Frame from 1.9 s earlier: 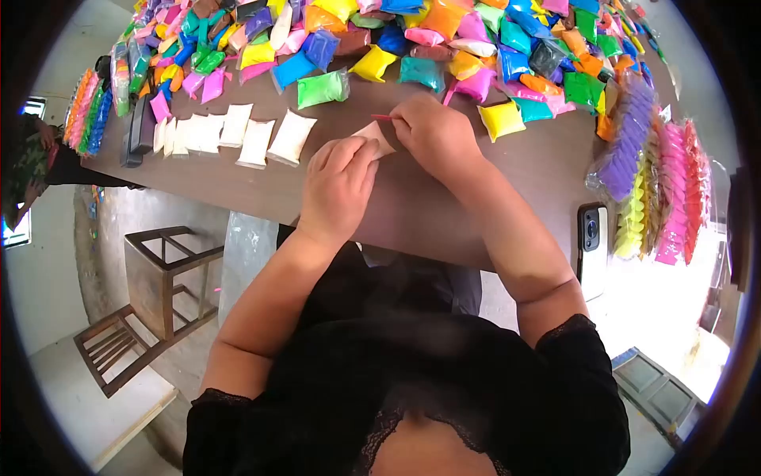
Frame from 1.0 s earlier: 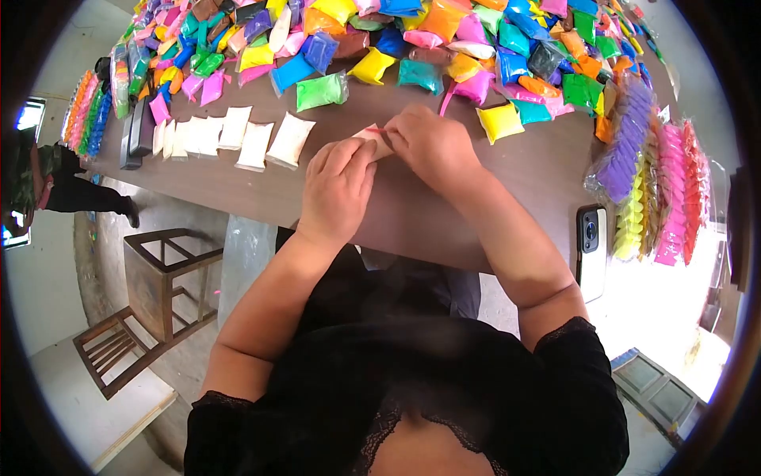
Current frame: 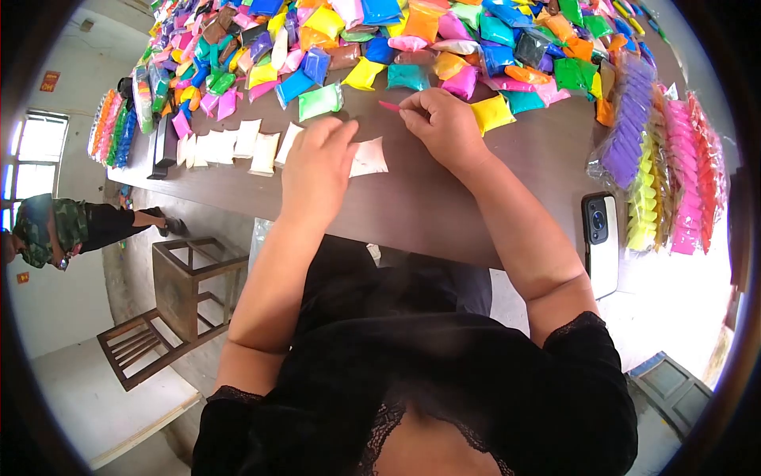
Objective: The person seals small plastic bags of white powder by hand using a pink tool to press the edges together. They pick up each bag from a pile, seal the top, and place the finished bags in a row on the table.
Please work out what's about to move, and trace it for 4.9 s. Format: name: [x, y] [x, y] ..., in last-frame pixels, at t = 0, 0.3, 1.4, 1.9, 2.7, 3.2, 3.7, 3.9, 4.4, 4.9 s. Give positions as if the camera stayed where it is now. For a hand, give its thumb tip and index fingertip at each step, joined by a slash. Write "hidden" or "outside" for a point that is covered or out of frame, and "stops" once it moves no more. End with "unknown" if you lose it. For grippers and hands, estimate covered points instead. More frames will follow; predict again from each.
pink plastic tool: [391, 107] [372, 140] [390, 113] [390, 115] [390, 119] [385, 125] [394, 110] [392, 116] stops
small bag of white powder: [364, 158] [363, 158] [351, 144] [350, 151] [368, 150] [369, 150] [371, 156] [370, 154] [329, 144] [337, 144]
left hand: [355, 150]/[348, 123] [369, 186]/[364, 154] [359, 161]/[343, 119] [337, 162]/[357, 137] [374, 173]/[377, 147] [375, 171]/[376, 147] [383, 180]/[369, 155] [376, 177]/[373, 153] [334, 165]/[308, 125] [263, 156]/[249, 131]
right hand: [405, 114]/[409, 107] [387, 144]/[387, 140] [405, 120]/[406, 116] [403, 119]/[405, 115] [404, 126]/[409, 126] [398, 129]/[405, 128] [408, 115]/[409, 110] [406, 120]/[407, 116] stops

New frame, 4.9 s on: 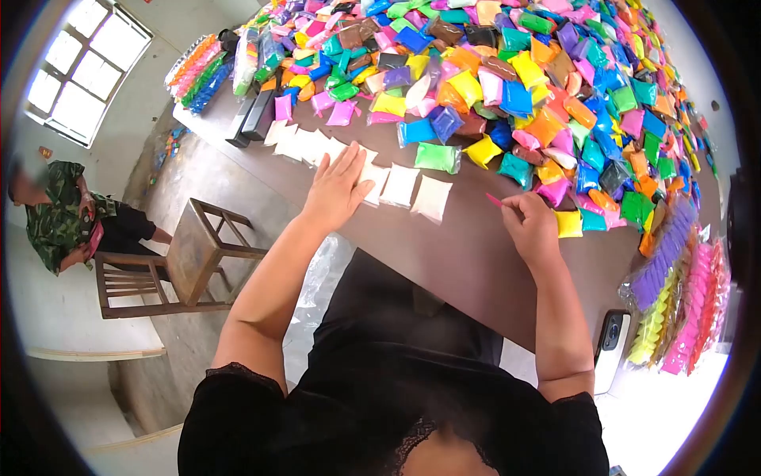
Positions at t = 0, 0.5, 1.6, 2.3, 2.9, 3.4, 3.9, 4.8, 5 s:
left hand: [370, 182]/[362, 152] [292, 139]/[285, 127] [290, 147]/[276, 133] [346, 168]/[330, 139] [391, 215]/[394, 168] [392, 195]/[391, 155] [411, 227]/[418, 181] [430, 204]/[426, 160] [425, 101]/[408, 76]

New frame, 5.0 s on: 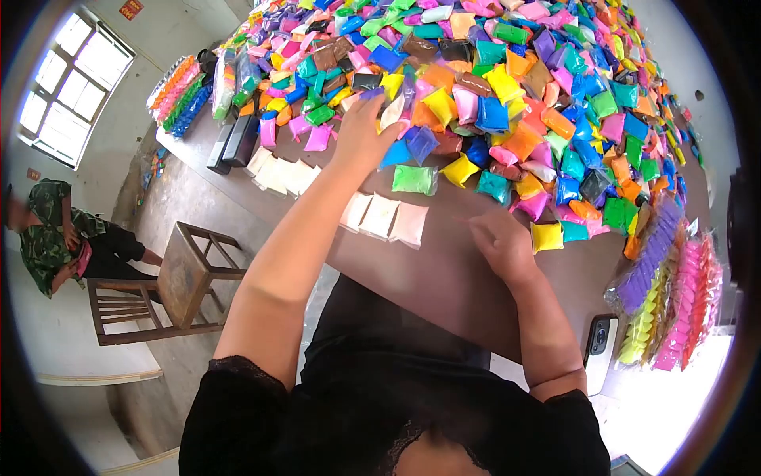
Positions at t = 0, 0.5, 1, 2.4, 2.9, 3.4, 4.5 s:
pink plastic tool: hidden hidden [476, 214] [482, 235] [483, 238] [480, 240] [477, 236]
small bag of white powder: [391, 113] [358, 141] [464, 286] [460, 279] [463, 253] [466, 261] [463, 250]
left hand: [400, 124]/[381, 98] [355, 134]/[365, 126] [457, 323]/[474, 277] [462, 281]/[455, 263] [464, 278]/[469, 259] [460, 290]/[471, 272] [456, 277]/[468, 261]
right hand: [475, 230]/[475, 223] [478, 230]/[479, 222] [485, 224]/[487, 216] [491, 244]/[494, 239] [491, 245]/[495, 239] [494, 246]/[494, 243] [488, 246]/[488, 237]

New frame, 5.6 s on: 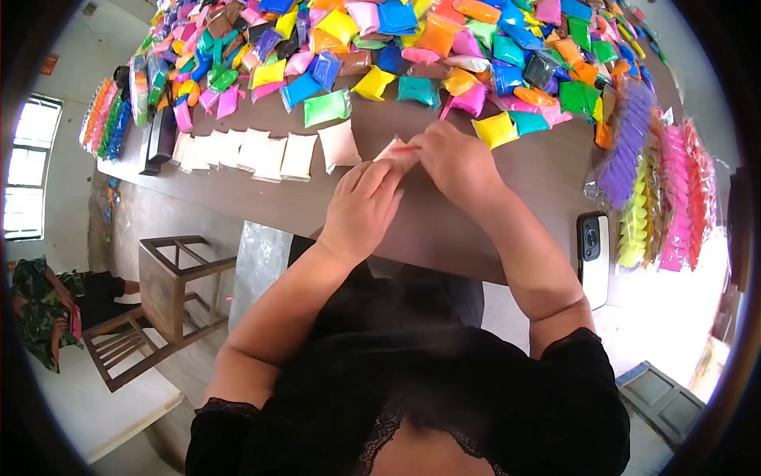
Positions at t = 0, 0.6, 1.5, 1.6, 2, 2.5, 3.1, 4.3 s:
pink plastic tool: [405, 149] [416, 130] [422, 130] [426, 128] [422, 127] [414, 174] [420, 135] [421, 126]
small bag of white powder: [396, 158] [392, 164] [352, 159] [270, 118] [332, 147] [406, 185] [402, 170] [403, 164]
left hand: [396, 195]/[399, 169] [375, 173]/[375, 150] [355, 183]/[355, 151] [280, 138]/[260, 110] [419, 226]/[422, 187] [412, 218]/[419, 190] [399, 171]/[395, 149] [397, 177]/[394, 155]
right hand: [422, 152]/[416, 147] [434, 141]/[432, 133] [436, 141]/[436, 134] [434, 136]/[434, 130] [437, 139]/[436, 132] [432, 175]/[431, 170] [435, 145]/[437, 136] [435, 139]/[435, 130]

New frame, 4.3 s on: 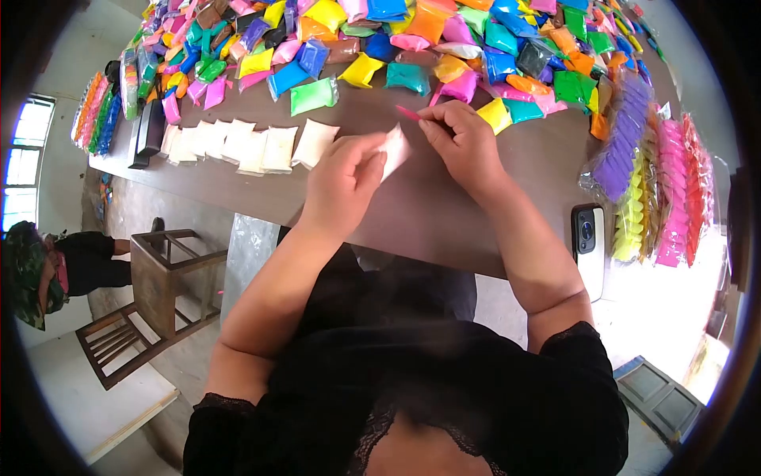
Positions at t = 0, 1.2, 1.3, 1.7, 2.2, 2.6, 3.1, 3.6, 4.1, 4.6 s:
pink plastic tool: [409, 113] [409, 123] [417, 111] [408, 120] [392, 128] [407, 118] [400, 137] [397, 128] [398, 132] [407, 128]
left hand: [384, 165]/[381, 142] [388, 169]/[387, 141] [392, 161]/[384, 131] [384, 171]/[387, 144] [387, 169]/[383, 142] [384, 157]/[381, 132] [388, 180]/[395, 160] [384, 176]/[390, 154] stops
right hand: [424, 126]/[424, 117] [423, 132]/[422, 125] [431, 123]/[430, 115] [428, 131]/[425, 124] [409, 136]/[405, 130] [426, 124]/[424, 121] [420, 137]/[416, 128] [417, 137]/[415, 130] [419, 143]/[422, 141] [422, 139]/[421, 133]

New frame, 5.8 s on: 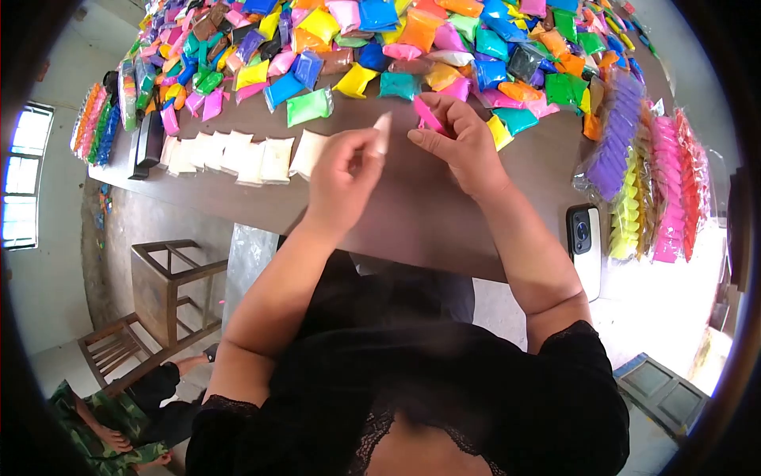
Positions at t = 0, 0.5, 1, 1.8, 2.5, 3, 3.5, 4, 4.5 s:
pink plastic tool: [428, 117] [424, 120] [397, 156] [410, 138] [410, 134] [409, 140] [426, 101] [392, 159] [392, 147]
small bag of white powder: [380, 134] [380, 149] [368, 162] [387, 166] [388, 168] [386, 164] [372, 154] [381, 165] [386, 165]
left hand: [384, 157]/[374, 132] [379, 155]/[379, 128] [359, 144]/[364, 129] [401, 179]/[401, 163] [386, 165]/[395, 154] [370, 155]/[387, 143] [376, 174]/[354, 134] [388, 204]/[390, 173] [387, 203]/[390, 169]
right hand: [412, 127]/[419, 108] [408, 134]/[403, 134] [392, 175]/[395, 172] [398, 163]/[396, 157] [397, 156]/[395, 152] [391, 163]/[391, 162] [426, 110]/[415, 116] [404, 166]/[407, 156] [403, 153]/[409, 147]

